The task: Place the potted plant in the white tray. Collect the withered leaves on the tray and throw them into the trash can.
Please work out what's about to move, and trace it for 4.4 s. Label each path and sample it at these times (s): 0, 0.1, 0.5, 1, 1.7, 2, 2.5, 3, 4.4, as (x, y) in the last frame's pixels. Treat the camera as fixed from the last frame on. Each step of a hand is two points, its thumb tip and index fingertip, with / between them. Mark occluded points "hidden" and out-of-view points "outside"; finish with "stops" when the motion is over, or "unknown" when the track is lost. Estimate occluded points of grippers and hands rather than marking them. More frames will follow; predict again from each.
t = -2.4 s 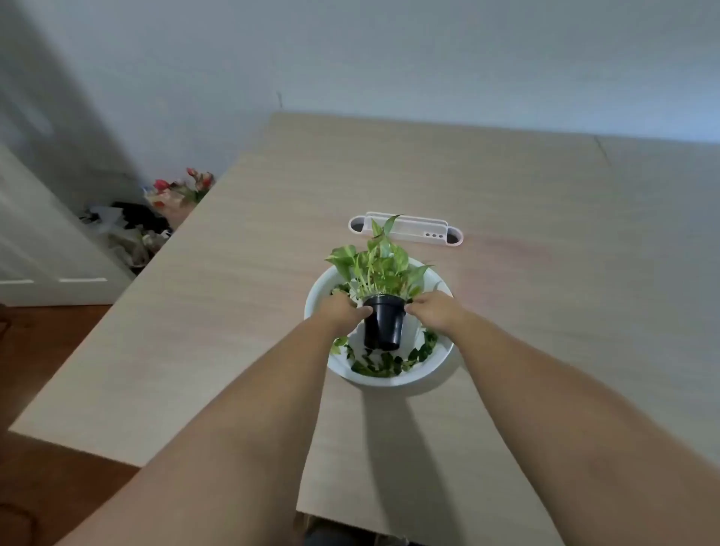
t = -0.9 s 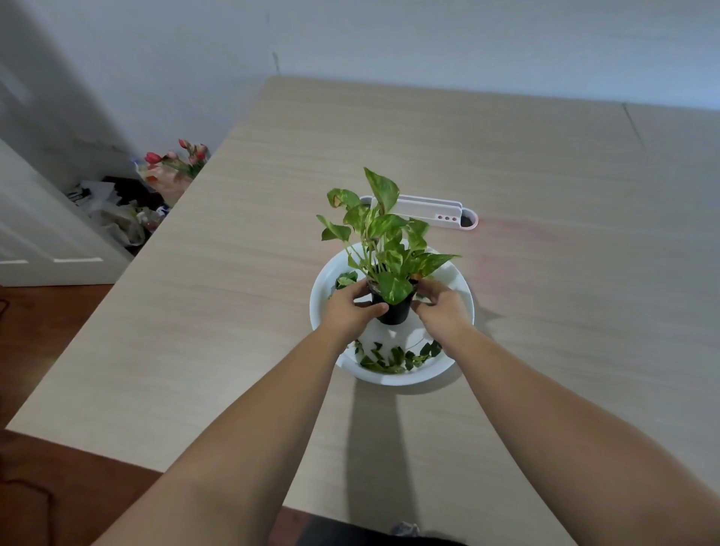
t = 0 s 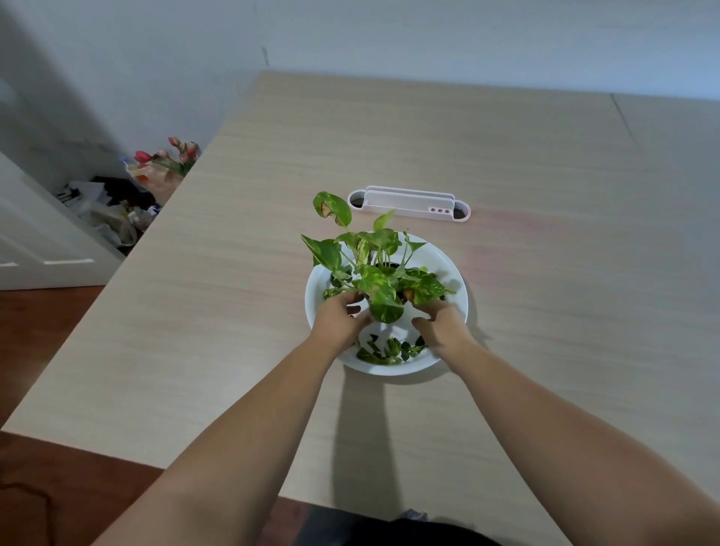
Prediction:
round white tray: (387, 304) (387, 304) (387, 302) (401, 299) stops
bunch of withered leaf scraps: (375, 355) (375, 355) (375, 355) (375, 355) (375, 355) (378, 347) (377, 344) (379, 346) (368, 323)
left hand: (375, 314)/(366, 300) (371, 321)/(360, 297) (361, 366)/(360, 356) (354, 345)/(357, 338) (371, 336)/(385, 317) (366, 333)/(376, 332) (377, 334)/(367, 323) (386, 342)/(372, 321) (361, 328)/(366, 325)
right hand: (418, 321)/(416, 305) (423, 327)/(420, 307) (431, 367)/(422, 353) (433, 365)/(418, 356) (415, 345)/(406, 326) (416, 348)/(391, 337) (406, 343)/(388, 338) (398, 346)/(401, 335) (396, 345)/(402, 355)

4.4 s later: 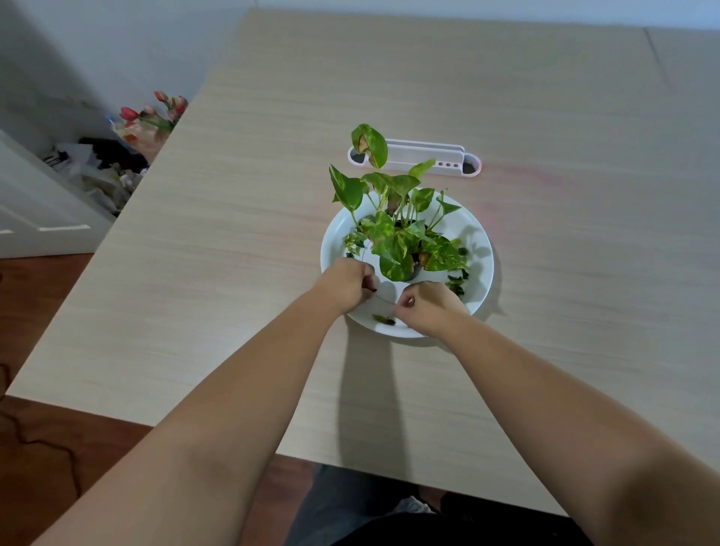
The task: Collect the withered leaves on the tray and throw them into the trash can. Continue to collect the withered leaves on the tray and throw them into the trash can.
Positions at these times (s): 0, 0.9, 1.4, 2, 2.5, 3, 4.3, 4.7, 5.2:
round white tray: (407, 263) (407, 263) (407, 263) (407, 263) (407, 263) (407, 263) (399, 267) (396, 258) (392, 259)
bunch of withered leaf scraps: (370, 285) (351, 287) (385, 314) outside outside hidden hidden hidden hidden
bunch of withered leaf scraps: (408, 302) (410, 309) (458, 318) outside outside hidden hidden hidden hidden
left hand: (363, 291)/(369, 288) (358, 286)/(358, 283) (407, 318)/(401, 312) outside outside outside (380, 344)/(415, 336) (319, 304)/(352, 305) (361, 289)/(345, 263)
right hand: (400, 308)/(407, 318) (422, 308)/(409, 310) (452, 306)/(456, 298) outside outside outside (484, 328)/(451, 311) (425, 325)/(409, 318) (418, 329)/(403, 320)

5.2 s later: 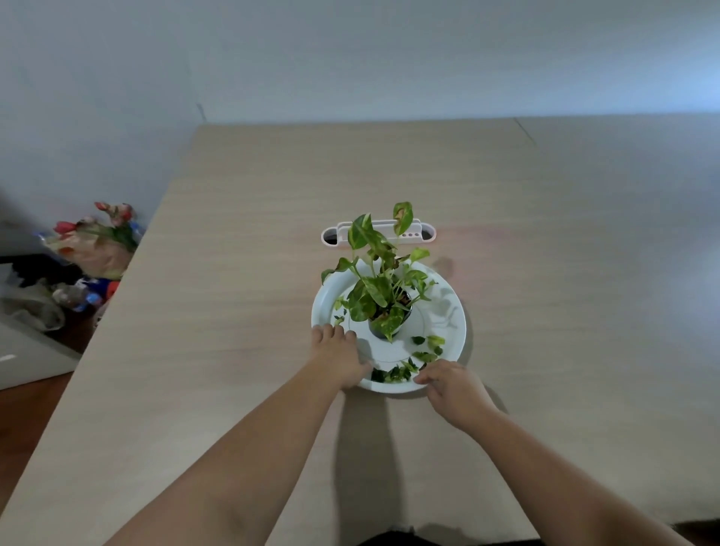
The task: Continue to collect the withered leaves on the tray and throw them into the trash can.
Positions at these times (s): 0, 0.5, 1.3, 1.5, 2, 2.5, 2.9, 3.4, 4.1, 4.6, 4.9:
bunch of withered leaf scraps: (382, 375) (396, 372) (385, 375) (377, 373) (392, 372) (408, 370) (423, 369) (612, 475) hidden hidden hidden
bunch of withered leaf scraps: (423, 356) (423, 356) (410, 363) (410, 366) (394, 379) (419, 368) (458, 352) (643, 487) outside hidden hidden
left hand: (371, 360)/(346, 338) (397, 374)/(372, 352) (387, 373)/(372, 370) (370, 371)/(367, 365) (366, 369)/(369, 366) (365, 365)/(376, 367) (431, 370)/(424, 362) (613, 483)/(616, 473) outside outside (627, 456)/(633, 452)
right hand: (433, 386)/(416, 380) (431, 381)/(416, 380) (415, 353)/(409, 346) (415, 363)/(402, 360) (396, 372)/(406, 354) (420, 355)/(411, 355) (455, 344)/(458, 338) (649, 480)/(652, 472) outside outside (701, 484)/(685, 471)

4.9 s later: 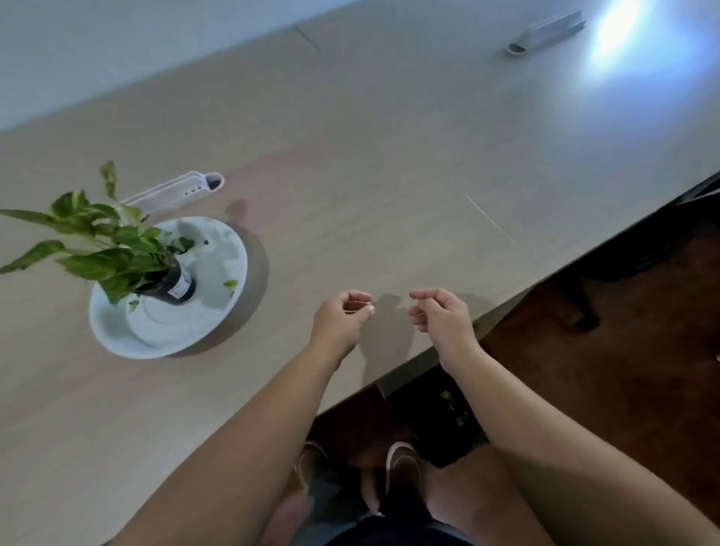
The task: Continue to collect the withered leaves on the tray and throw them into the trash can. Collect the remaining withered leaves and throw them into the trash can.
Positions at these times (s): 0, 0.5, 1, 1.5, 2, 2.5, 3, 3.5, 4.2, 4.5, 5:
round white tray: (169, 288) (167, 289) (150, 295) (152, 296) (152, 296) (152, 296) (152, 296) (152, 296) (152, 296) (155, 303) (137, 314)
small dark leaf scraps: (241, 319) (241, 319) (241, 319) (232, 339) (234, 323) (359, 309) hidden hidden hidden hidden hidden
small light green leaf scraps: (231, 284) (231, 284) (231, 284) (213, 293) (194, 303) (345, 307) (490, 367) hidden hidden hidden hidden
left hand: (373, 309)/(372, 303) (208, 339)/(212, 338) (147, 360)/(157, 351) (172, 336)/(177, 334) (171, 325)/(174, 324) (311, 312)/(319, 308) (456, 359)/(464, 357) (453, 333)/(464, 329) (215, 336)/(217, 304) (195, 356)/(203, 323) (90, 391)/(112, 375)
right hand: (425, 304)/(410, 299) (251, 297)/(239, 292) (213, 313)/(206, 318) (195, 316)/(193, 308) (200, 297)/(185, 301) (336, 305)/(336, 298) (491, 368)/(492, 364) (521, 370)/(510, 356) (264, 280)/(249, 285) (215, 282)/(199, 288) (200, 321)/(188, 326)

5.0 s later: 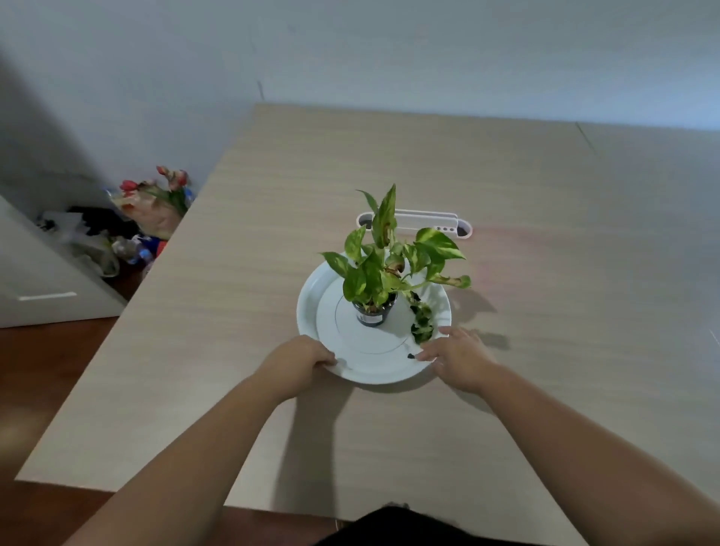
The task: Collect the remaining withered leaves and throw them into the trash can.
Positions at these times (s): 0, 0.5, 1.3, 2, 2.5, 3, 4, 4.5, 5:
bunch of withered leaf scraps: (422, 332) (422, 332) (381, 337) (368, 338) (371, 338) (368, 338) (681, 518) outside hidden
bunch of withered leaf scraps: (421, 311) (421, 311) (402, 338) (388, 342) hidden hidden (665, 531) outside hidden
left hand: (320, 361)/(336, 357) (350, 368)/(361, 361) (391, 350)/(369, 340) (355, 344)/(361, 343) (368, 348)/(363, 334) (357, 346)/(362, 345) (629, 521)/(638, 511) outside outside
right hand: (435, 363)/(415, 357) (394, 372)/(389, 356) (413, 327)/(409, 318) (386, 342)/(400, 328) unknown

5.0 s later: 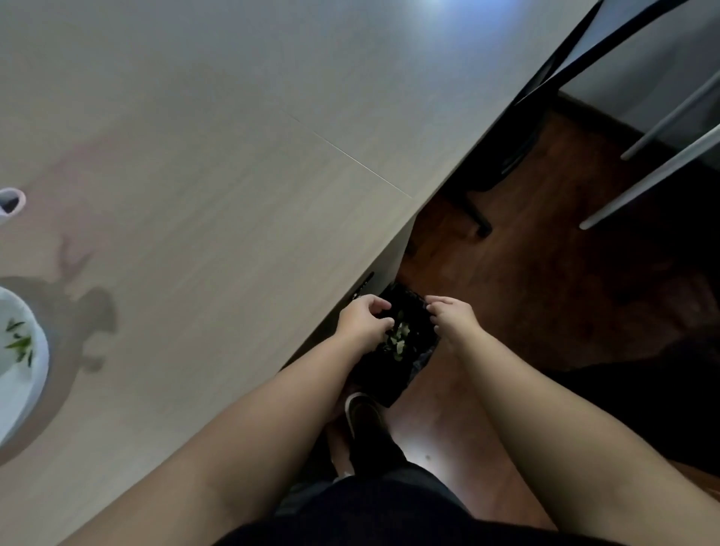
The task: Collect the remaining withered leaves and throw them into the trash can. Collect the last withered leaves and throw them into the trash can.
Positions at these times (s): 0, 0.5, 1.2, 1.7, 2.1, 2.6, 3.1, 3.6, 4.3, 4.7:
round white tray: (16, 364) (16, 364) outside outside outside outside stops
few small withered leaves: (25, 353) (25, 353) (25, 353) (25, 353) (25, 353) (34, 415) (22, 427) (24, 427) (99, 379) (146, 349)
few small withered leaves: (18, 337) (18, 337) (18, 337) (18, 337) (18, 337) (18, 337) (54, 403) (58, 406) (58, 365) (177, 337)
left hand: (395, 320)/(392, 308) (313, 289)/(308, 277) (39, 411)/(28, 380) outside outside outside/(16, 412) outside outside/(9, 437) outside (132, 367)/(109, 370)
right hand: (428, 308)/(421, 300) (368, 277)/(351, 272) (76, 332)/(66, 336) (53, 368)/(40, 373) (44, 402)/(31, 405) (44, 401)/(34, 404) (8, 409)/(18, 394) (20, 410)/(35, 407) (23, 379)/(15, 374) (149, 345)/(141, 341)

